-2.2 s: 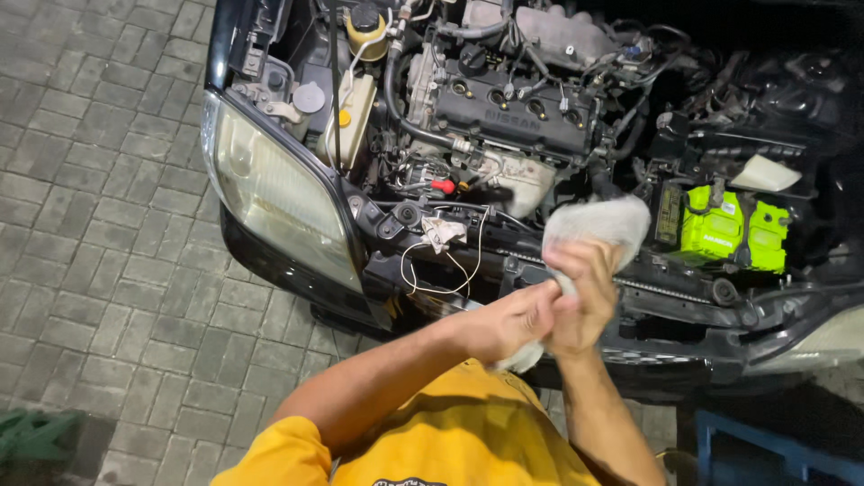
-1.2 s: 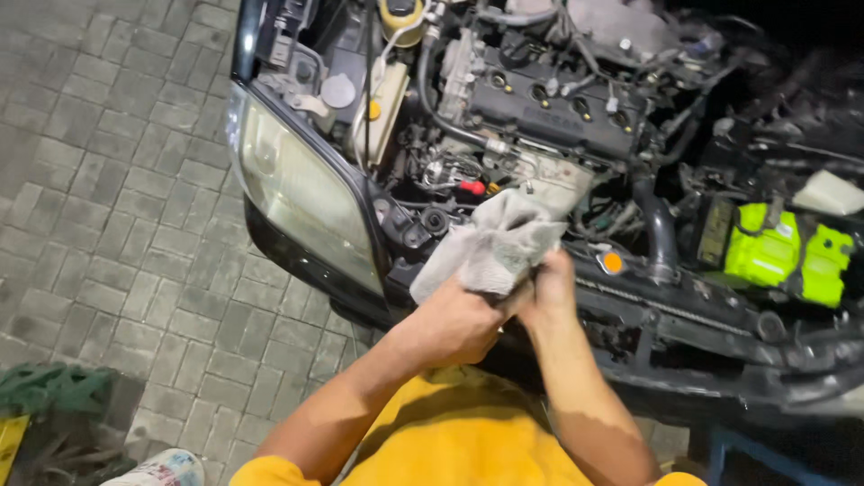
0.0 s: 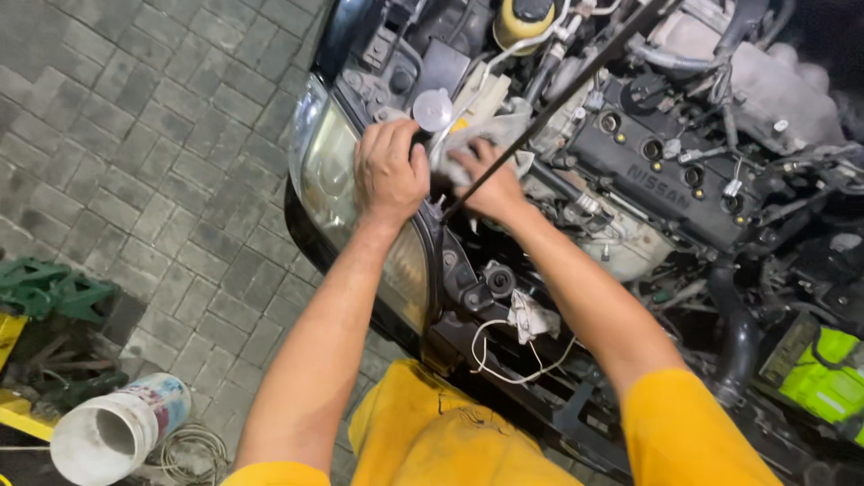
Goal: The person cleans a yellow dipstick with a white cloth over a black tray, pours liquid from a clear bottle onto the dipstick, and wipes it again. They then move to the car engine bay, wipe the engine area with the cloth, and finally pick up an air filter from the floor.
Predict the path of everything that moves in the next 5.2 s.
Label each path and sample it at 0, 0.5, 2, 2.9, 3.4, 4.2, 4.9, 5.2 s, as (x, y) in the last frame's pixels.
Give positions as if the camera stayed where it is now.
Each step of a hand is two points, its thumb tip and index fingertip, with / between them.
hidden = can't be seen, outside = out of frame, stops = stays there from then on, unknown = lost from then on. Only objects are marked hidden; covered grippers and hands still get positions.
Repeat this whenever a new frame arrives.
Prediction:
white-grey cleaning cloth: (486, 143) (450, 169) (500, 82) (479, 78) (464, 110) (445, 62) (455, 18) (410, 39)
right hand: (460, 188)/(449, 149) (453, 172)/(462, 137) (489, 84)/(503, 85) (447, 121)/(451, 111) (426, 174)/(431, 164) (447, 109)/(435, 97) outside (402, 87)/(418, 80)

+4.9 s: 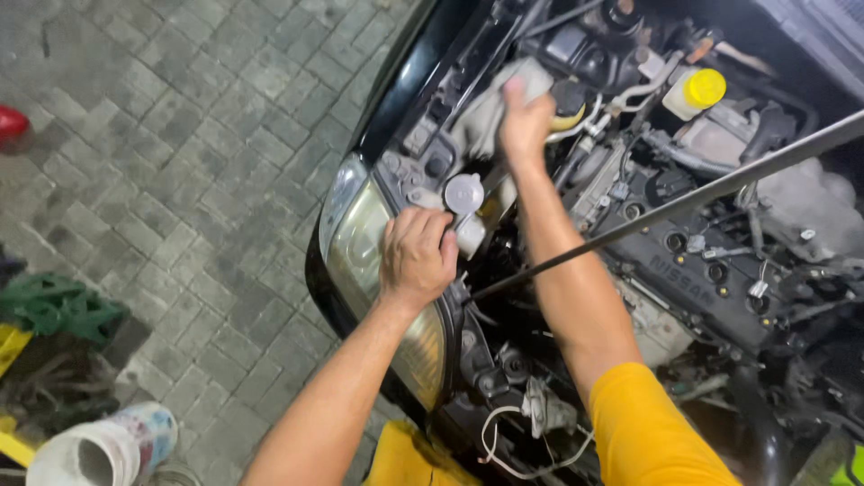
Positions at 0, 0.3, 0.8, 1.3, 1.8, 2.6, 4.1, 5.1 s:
white-grey cleaning cloth: (494, 108) (452, 126) (484, 153) (484, 151) (507, 161) (538, 138) (687, 111) (755, 91)
left hand: (452, 235)/(449, 221) (452, 234)/(451, 222) (451, 232)/(451, 220) (454, 240)/(431, 201) (454, 237)/(435, 203) (463, 234)/(446, 214) (464, 231)/(452, 220) (458, 236)/(451, 223)
right hand: (500, 83)/(507, 87) (440, 169)/(454, 161) (476, 145)/(486, 156) (432, 205)/(452, 196) (561, 152)/(567, 151) (557, 143)/(552, 139) (672, 118)/(716, 109) (738, 90)/(728, 86)

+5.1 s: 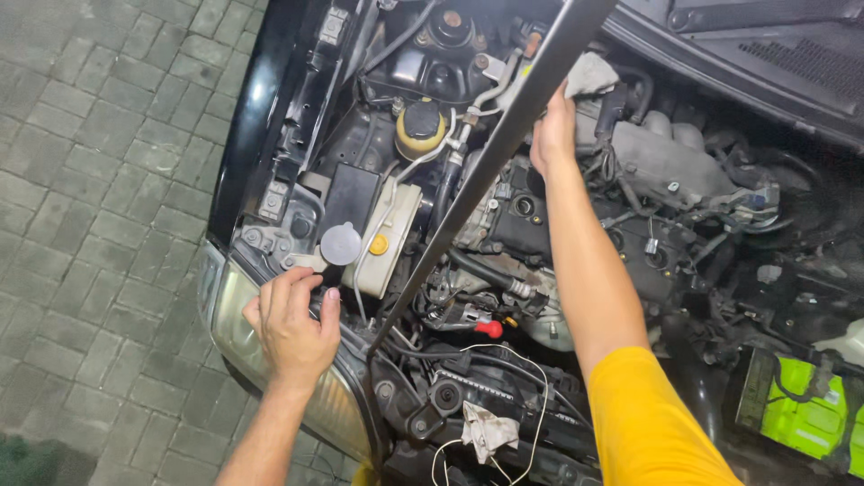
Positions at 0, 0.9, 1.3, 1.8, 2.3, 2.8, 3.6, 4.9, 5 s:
white-grey cleaning cloth: (583, 77) (508, 101) (486, 69) (461, 207) (482, 241) (478, 214) (662, 272) outside outside
left hand: (333, 294)/(323, 283) (334, 294)/(324, 283) (333, 291)/(322, 281) (338, 289)/(325, 283) (338, 289)/(325, 284) (335, 290)/(323, 284) (322, 289)/(316, 280) outside outside
right hand: (567, 80)/(562, 76) (510, 68)/(515, 72) (474, 117)/(466, 118) (451, 185)/(458, 183) (503, 242)/(506, 230) (495, 222)/(488, 202) (658, 297)/(644, 289) outside outside

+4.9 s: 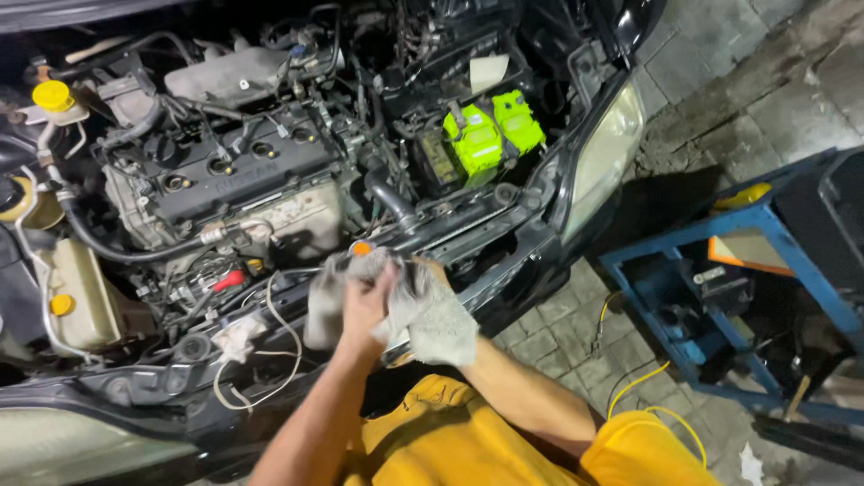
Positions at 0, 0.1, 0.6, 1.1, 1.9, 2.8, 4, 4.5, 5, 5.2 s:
white-grey cleaning cloth: (398, 308) (394, 285) (488, 281) (507, 298) (503, 292) (448, 233) (481, 226) stops
left hand: (397, 283)/(390, 286) (377, 239)/(376, 243) (495, 229)/(496, 189) (501, 231)/(522, 214) (480, 274)/(493, 290) (504, 213)/(500, 181) (662, 311)/(666, 295) (673, 300)/(666, 296) (701, 308)/(695, 304) (694, 312)/(685, 308)
right hand: (381, 322)/(382, 265) (401, 327)/(403, 277) (476, 272)/(473, 260) (536, 291)/(538, 278) (563, 320)/(494, 313) (534, 290)/(521, 237) (745, 351)/(729, 350) (703, 320)/(693, 327) (677, 307)/(677, 310) (671, 312)/(673, 314)

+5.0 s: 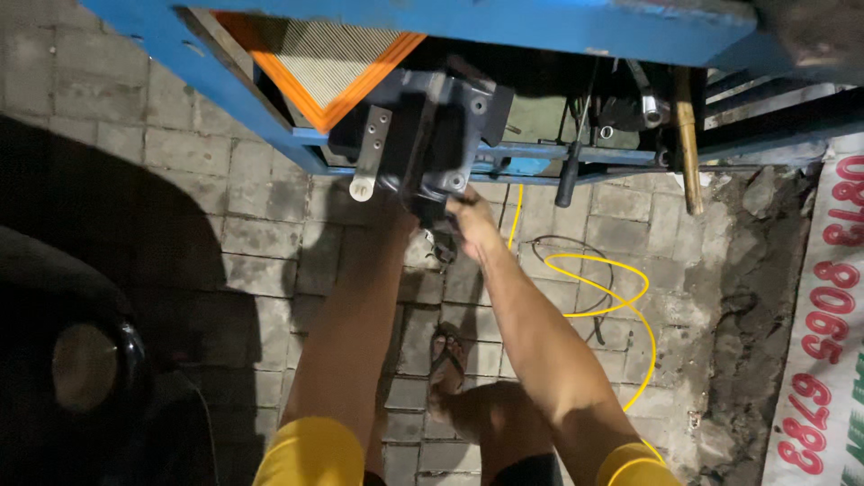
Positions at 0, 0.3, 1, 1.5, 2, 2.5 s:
orange-rimmed air filter: (327, 65) (327, 65) (327, 65) (307, 70) (435, 123) hidden
left hand: (450, 189)/(438, 189) (451, 199)/(438, 199) (434, 185)/(432, 190) (298, 127)/(312, 134) (351, 240)/(353, 237) outside
right hand: (432, 198)/(444, 186) (426, 230)/(442, 205) (457, 224)/(461, 202) (460, 67)/(466, 57) (477, 194)/(506, 200) (465, 484)/(453, 403)

